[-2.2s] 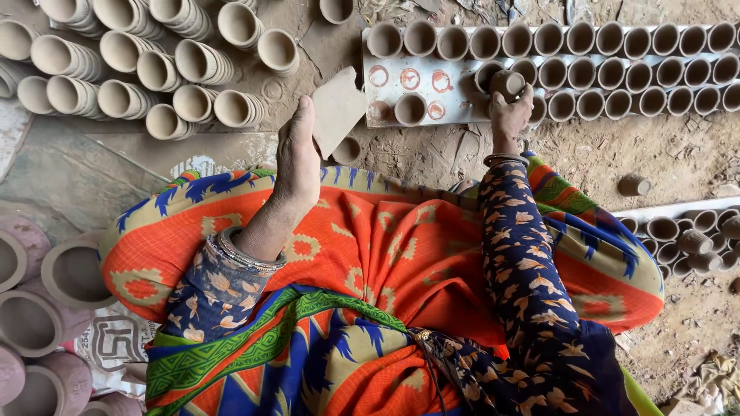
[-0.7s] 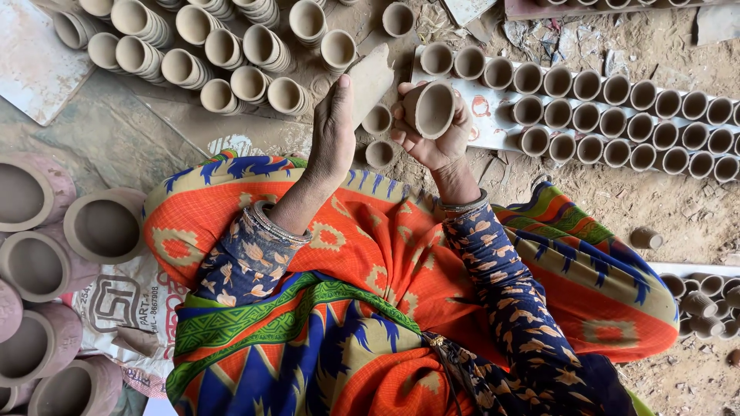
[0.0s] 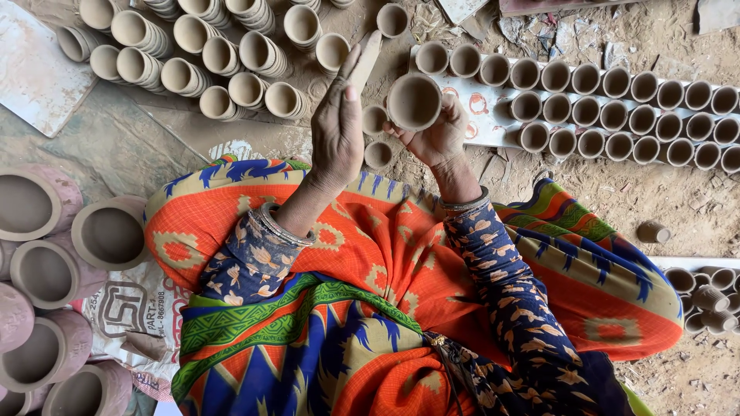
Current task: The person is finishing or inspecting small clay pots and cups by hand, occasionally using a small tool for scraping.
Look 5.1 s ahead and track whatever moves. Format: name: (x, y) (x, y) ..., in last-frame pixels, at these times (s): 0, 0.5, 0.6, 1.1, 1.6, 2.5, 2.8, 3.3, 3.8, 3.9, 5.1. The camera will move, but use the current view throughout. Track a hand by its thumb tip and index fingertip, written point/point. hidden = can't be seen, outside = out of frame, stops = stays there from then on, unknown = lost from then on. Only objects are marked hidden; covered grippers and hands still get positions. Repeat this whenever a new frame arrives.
small clay cup: (414, 102) (422, 109) (419, 106) (429, 117) hidden hidden hidden (422, 133) hidden hidden hidden
flat clay-covered scraping tool: (363, 65) (386, 108) (386, 107) (384, 97) hidden hidden (415, 73) (410, 81) hidden hidden hidden
left hand: (347, 90)/(354, 49) (434, 159)/(438, 96) (434, 151)/(433, 89) (436, 136)/(431, 78) (455, 182)/(478, 137) (472, 144)/(486, 105) (431, 76)/(437, 39) (418, 77)/(434, 54) (447, 106)/(456, 70) (458, 117)/(467, 86) (424, 109)/(429, 62)
right hand: (441, 92)/(403, 84) (441, 90)/(409, 87) (440, 89)/(409, 87) (437, 89)/(397, 86) (447, 109)/(452, 84) (439, 119)/(447, 119) (425, 129)/(425, 114) (418, 126)/(424, 117) (429, 113)/(429, 120) (434, 107)/(431, 115) (422, 134)/(415, 120)

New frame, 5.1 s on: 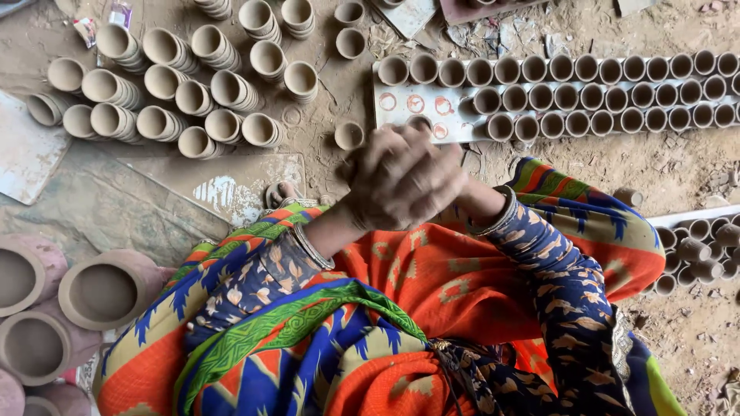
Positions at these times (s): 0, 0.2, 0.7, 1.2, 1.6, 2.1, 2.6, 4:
small clay cup: hidden hidden hidden (380, 160) (379, 161) (378, 163) (376, 164) (376, 113)
flat clay-covered scraping tool: hidden hidden hidden (375, 117) (376, 118) (377, 120) (378, 121) (348, 142)
left hand: (387, 121)/(385, 78) (402, 160)/(416, 128) (439, 169)/(447, 135) (369, 100)/(387, 95) (376, 105)/(389, 84) (437, 169)/(450, 145) (372, 97)/(389, 93) (399, 142)/(386, 119)
right hand: (394, 145)/(386, 133) (386, 137)/(385, 137) (395, 142)/(390, 114) (373, 155)/(383, 137) (377, 150)/(385, 147) (388, 133)/(376, 114) (380, 159)/(374, 148) (384, 93)/(379, 77)

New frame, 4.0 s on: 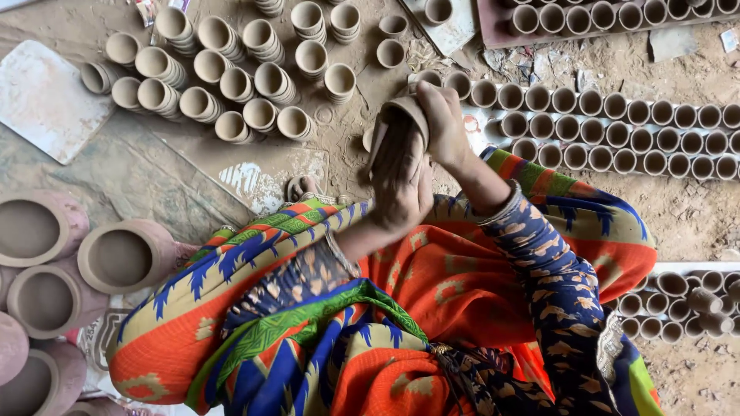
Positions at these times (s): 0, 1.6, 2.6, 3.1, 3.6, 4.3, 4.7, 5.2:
small clay cup: (407, 120) (461, 114) (475, 105) (430, 127) (436, 106) (435, 125) (444, 117) (443, 128)
flat clay-covered scraping tool: (379, 143) (429, 151) (398, 136) (387, 130) (402, 128) (397, 133) (418, 137) (400, 144)
left hand: (428, 150)/(419, 126) (506, 165)/(487, 115) (478, 133)/(475, 110) (428, 148)/(438, 134) (442, 133)/(441, 108) (433, 144)/(443, 129) (462, 142)/(457, 106) (437, 178)/(448, 129)
right hand: (418, 102)/(414, 87) (516, 83)/(484, 89) (479, 88)/(463, 86) (445, 91)/(431, 111) (446, 86)/(434, 99) (451, 89)/(429, 106) (468, 84)/(440, 95) (451, 91)/(434, 110)

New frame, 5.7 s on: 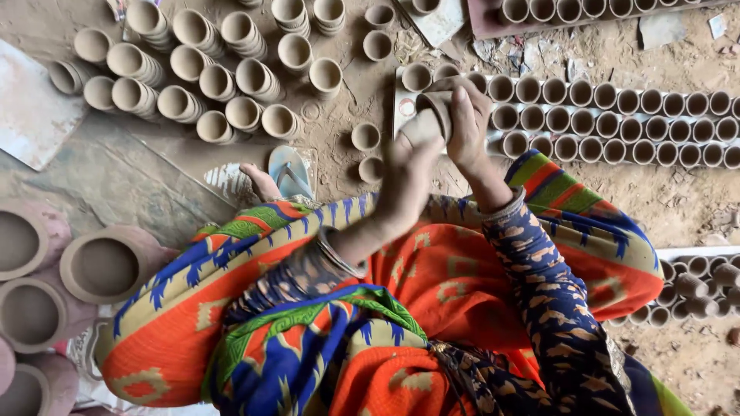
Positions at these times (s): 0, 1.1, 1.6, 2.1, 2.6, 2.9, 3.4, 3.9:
small clay cup: (437, 116) (478, 113) (467, 109) (471, 96) (471, 97) (439, 116) (438, 117) (453, 95)
flat clay-covered scraping tool: (419, 131) (434, 110) (376, 94) (391, 111) (409, 116) (382, 98) (380, 96) (404, 114)
left hand: (441, 146)/(448, 122) (423, 128)/(437, 97) (376, 110)/(394, 76) (418, 128)/(426, 86) (461, 150)/(464, 104) (437, 130)/(432, 79) (433, 134)/(431, 85) (444, 149)/(447, 101)
right hand: (461, 93)/(429, 98) (490, 82)/(447, 89) (478, 69)/(438, 91) (502, 63)/(455, 66) (504, 81)/(480, 76) (473, 92)/(444, 85) (470, 90)/(442, 90) (476, 81)/(454, 78)

